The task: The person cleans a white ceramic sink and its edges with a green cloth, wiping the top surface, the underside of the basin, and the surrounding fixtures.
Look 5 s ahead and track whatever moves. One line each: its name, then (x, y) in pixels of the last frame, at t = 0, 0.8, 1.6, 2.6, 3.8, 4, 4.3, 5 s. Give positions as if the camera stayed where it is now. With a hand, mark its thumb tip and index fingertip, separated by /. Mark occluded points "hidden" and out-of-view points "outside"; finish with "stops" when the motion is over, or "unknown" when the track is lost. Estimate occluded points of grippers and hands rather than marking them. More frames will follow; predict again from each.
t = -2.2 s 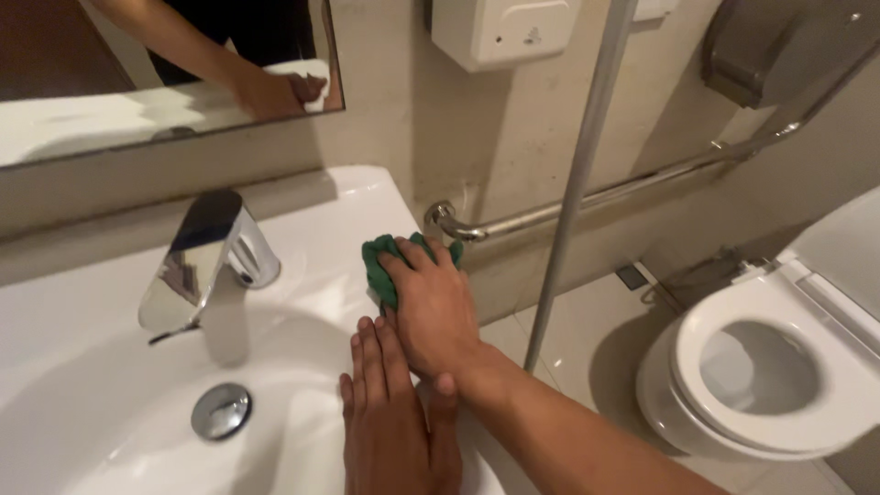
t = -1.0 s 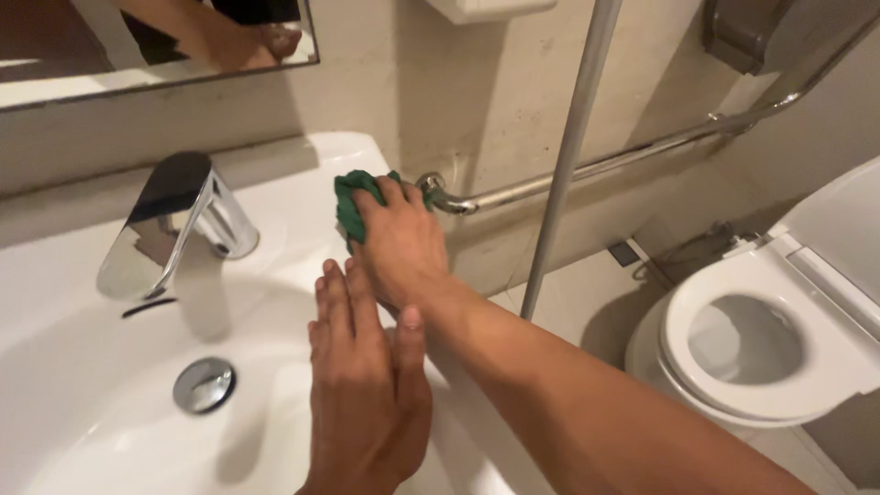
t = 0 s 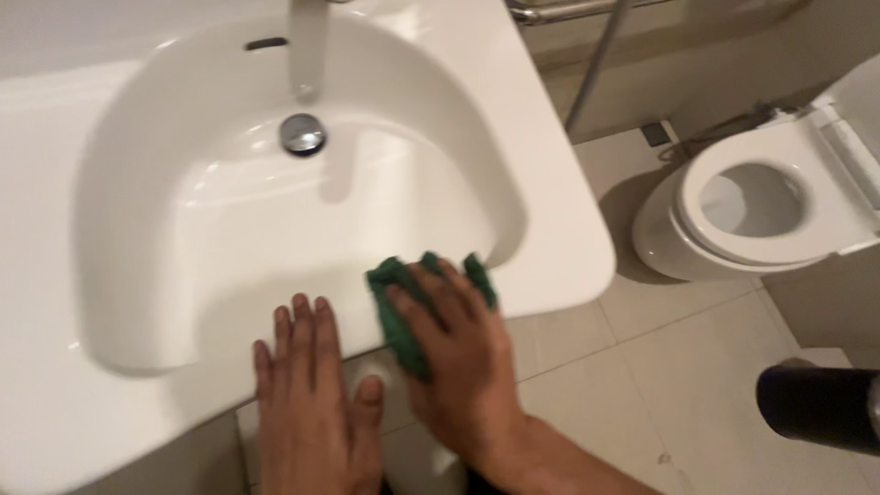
green cloth: (415, 300) outside outside outside (574, 254) (593, 210) (560, 120) outside
left hand: (374, 370)/(315, 303) outside (22, 44)/outside outside (535, 319)/(481, 247) (582, 257)/(524, 199) (566, 135)/(507, 103) outside
right hand: (410, 353)/(396, 286) outside (35, 11)/outside outside (562, 308)/(556, 236) (567, 252)/(579, 180) (538, 167)/(537, 99) (451, 3)/outside

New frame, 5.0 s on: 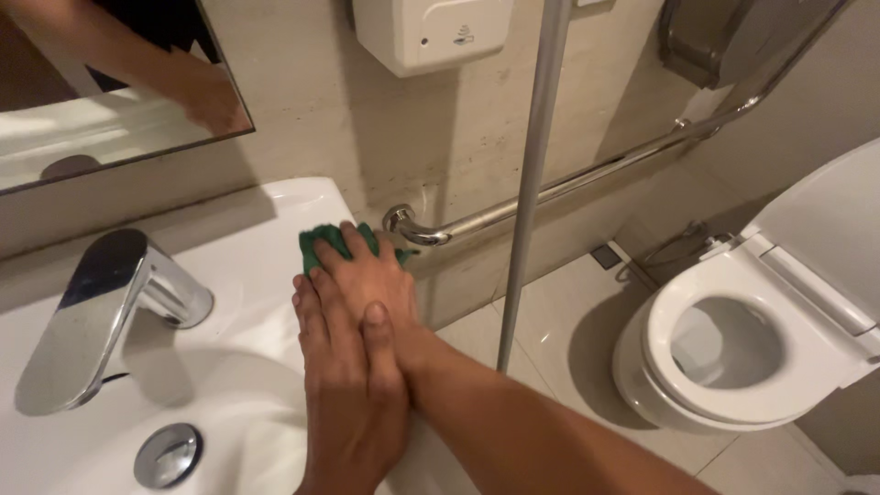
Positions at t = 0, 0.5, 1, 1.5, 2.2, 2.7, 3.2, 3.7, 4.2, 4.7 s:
green cloth: (344, 247) (378, 288) outside outside outside outside outside outside outside outside
left hand: (371, 309)/(319, 273) (405, 389)/(341, 343) outside unknown
right hand: (300, 291)/(316, 242) (357, 311)/(394, 262) outside outside outside outside unknown

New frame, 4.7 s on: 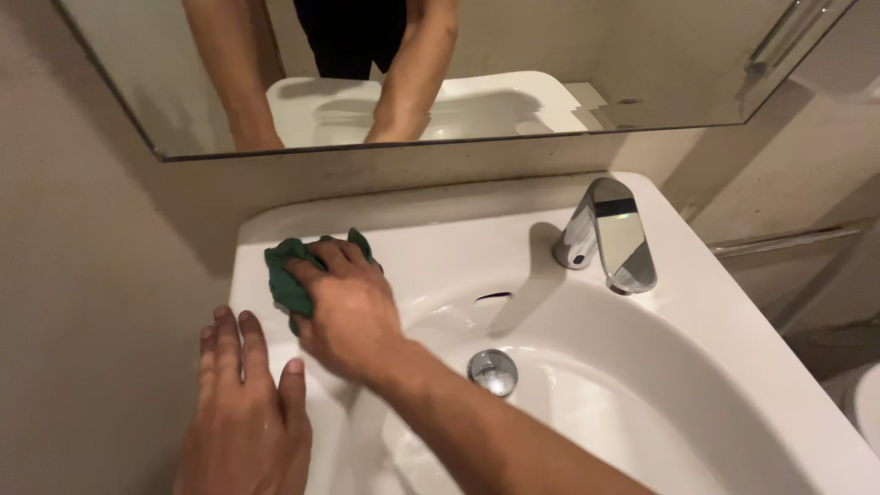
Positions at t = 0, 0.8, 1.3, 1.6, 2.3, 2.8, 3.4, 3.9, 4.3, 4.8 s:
green cloth: (305, 269) (325, 244) (361, 249) (416, 238) (351, 251) outside outside outside (790, 350) (664, 216)
left hand: (294, 361)/(245, 311) (285, 359)/(230, 313) (290, 363)/(232, 314) (291, 365)/(234, 315) (291, 356)/(239, 313) outside/(160, 460) outside outside (832, 432)/(726, 376) (766, 320)/(681, 276)
right hand: (313, 312)/(306, 258) (311, 286)/(309, 237) (350, 283)/(351, 247) (399, 271)/(411, 232) (354, 290)/(350, 245) outside outside outside (768, 377)/(768, 320) (652, 248)/(654, 208)

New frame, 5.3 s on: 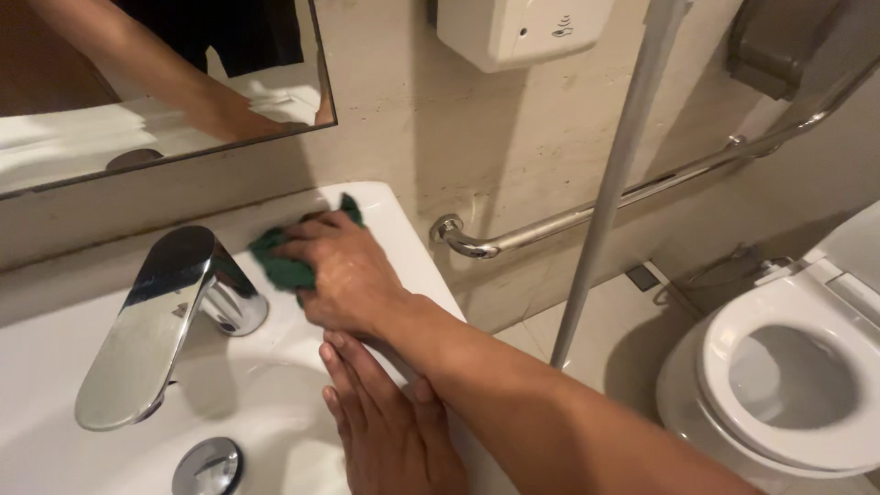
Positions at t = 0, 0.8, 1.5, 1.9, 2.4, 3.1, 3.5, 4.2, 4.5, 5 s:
green cloth: (296, 250) (366, 233) (327, 292) (386, 247) (537, 486) outside hidden outside outside outside
left hand: (428, 384)/(347, 342) (438, 415)/(359, 330) (446, 440)/(296, 362) (444, 444)/(332, 362) outside unknown
right hand: (308, 287)/(285, 242) (351, 267)/(351, 222) (325, 322)/(297, 285) (355, 284)/(372, 237) outside/(556, 444) outside unknown

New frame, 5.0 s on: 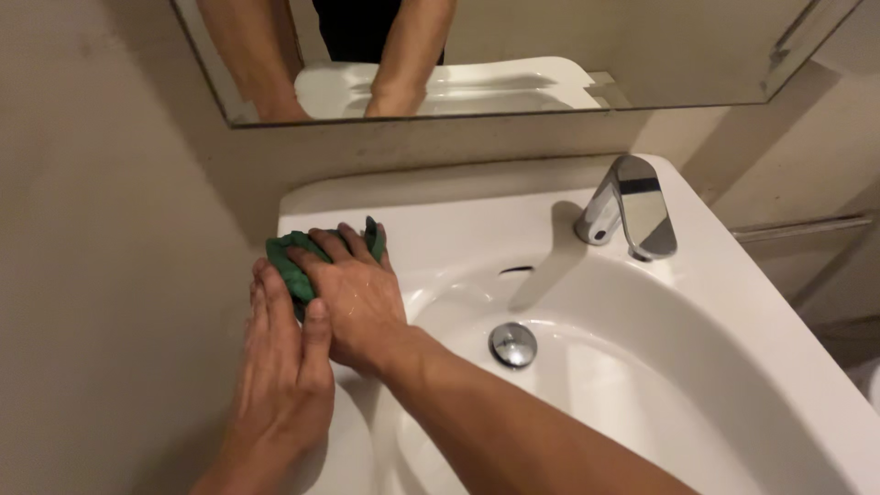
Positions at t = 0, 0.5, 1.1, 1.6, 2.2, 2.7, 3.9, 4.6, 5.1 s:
green cloth: (314, 258) (346, 239) (336, 248) (342, 219) (326, 253) outside (844, 379) (685, 194) (620, 185)
left hand: (316, 302)/(265, 262) (332, 279)/(300, 247) (314, 270)/(273, 243) (328, 267)/(289, 239) (299, 258)/(277, 239) outside/(290, 488) outside/(793, 398) (769, 258)/(702, 218) (743, 247)/(685, 203)
right hand: (294, 313)/(290, 247) (359, 276)/(356, 231) (328, 289)/(321, 247) (338, 266)/(330, 224) (306, 292)/(298, 252) outside (832, 415)/(837, 351) (680, 224)/(671, 191) (619, 217)/(608, 187)

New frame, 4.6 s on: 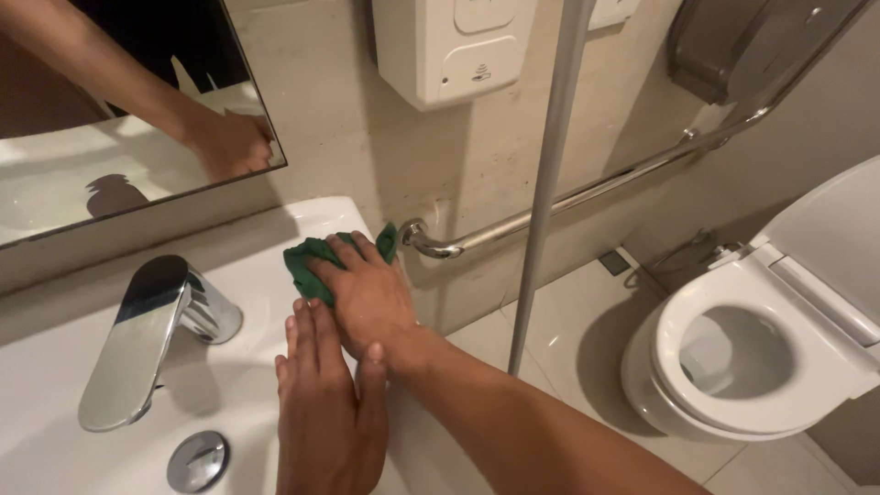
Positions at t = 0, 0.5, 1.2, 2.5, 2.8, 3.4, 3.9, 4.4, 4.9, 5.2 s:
green cloth: (327, 264) (269, 262) (411, 334) outside outside outside outside outside outside outside
left hand: (376, 349)/(314, 307) (346, 343)/(280, 298) (418, 415)/(371, 360) unknown
right hand: (322, 305)/(311, 264) (270, 304)/(254, 268) (393, 366)/(431, 354) outside outside outside outside outside outside outside

